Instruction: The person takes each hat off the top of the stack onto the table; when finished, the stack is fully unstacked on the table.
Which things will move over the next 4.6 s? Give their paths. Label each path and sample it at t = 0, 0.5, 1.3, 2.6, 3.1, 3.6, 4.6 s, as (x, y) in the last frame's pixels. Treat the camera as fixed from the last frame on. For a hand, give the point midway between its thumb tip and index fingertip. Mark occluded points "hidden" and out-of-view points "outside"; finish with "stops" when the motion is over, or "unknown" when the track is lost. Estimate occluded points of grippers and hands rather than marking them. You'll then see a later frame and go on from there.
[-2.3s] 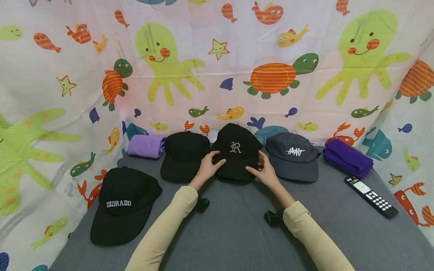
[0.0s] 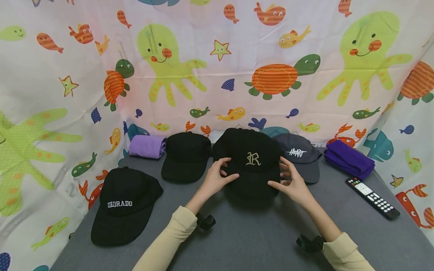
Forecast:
black cap with gold R: (251, 163) (263, 175) (281, 191) (324, 219) (345, 224) (345, 223) (335, 210)
left hand: (236, 166) (246, 175) (261, 192) (296, 223) (317, 231) (319, 227) (314, 210)
right hand: (276, 168) (289, 178) (307, 193) (355, 217) unknown

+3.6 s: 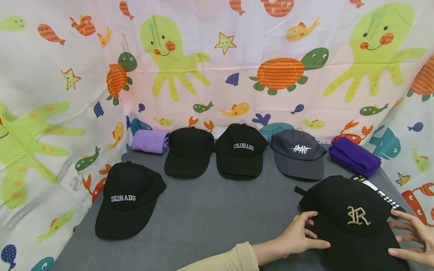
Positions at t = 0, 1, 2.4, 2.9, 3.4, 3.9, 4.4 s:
black cap with gold R: (350, 222) (340, 209) stops
left hand: (323, 225) (318, 208) (307, 199) (292, 190) (275, 181) (255, 174) (240, 167)
right hand: (387, 223) (370, 211) (367, 191) (342, 178) (312, 172) (280, 170) (264, 166)

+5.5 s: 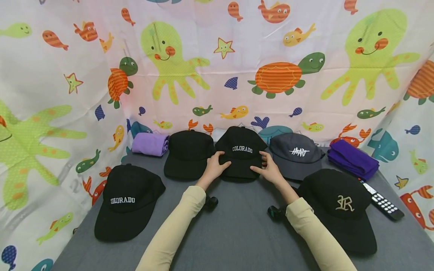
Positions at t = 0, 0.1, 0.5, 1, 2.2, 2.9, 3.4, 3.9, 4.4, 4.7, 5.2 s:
black COLORADO cap: (241, 153) (241, 153) (241, 153) (243, 152) (238, 161) (229, 169) (218, 179) (206, 190) (195, 204) (192, 212) (188, 213)
left hand: (229, 156) (229, 156) (229, 155) (230, 155) (220, 163) (210, 170) (199, 180) (187, 191) (175, 205) (170, 210) (170, 210)
right hand: (257, 158) (257, 159) (258, 158) (260, 158) (258, 166) (250, 173) (241, 182) (231, 194) (222, 209) (219, 216) (214, 216)

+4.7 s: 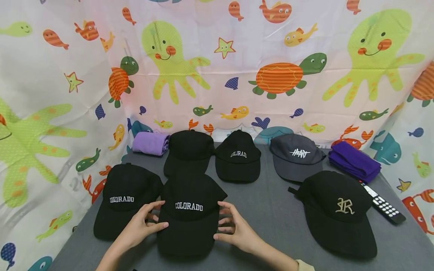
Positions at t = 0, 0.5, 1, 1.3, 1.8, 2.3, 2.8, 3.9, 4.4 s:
left hand: (169, 210) (169, 210) (169, 208) (170, 205) (176, 193) (193, 180) (214, 170) (237, 155) (228, 152)
right hand: (218, 217) (213, 217) (212, 214) (213, 213) (220, 205) (231, 195) (241, 182) (256, 160) (258, 158)

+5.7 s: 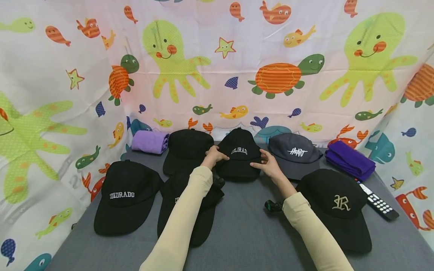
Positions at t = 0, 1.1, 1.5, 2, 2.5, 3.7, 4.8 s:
black COLORAD cap: (239, 154) (246, 150) (247, 149) (250, 157) (255, 174) (264, 215) hidden
left hand: (225, 153) (229, 147) (231, 147) (231, 153) (231, 166) (237, 203) unknown
right hand: (257, 155) (267, 153) (272, 152) (276, 158) (282, 174) (295, 215) unknown

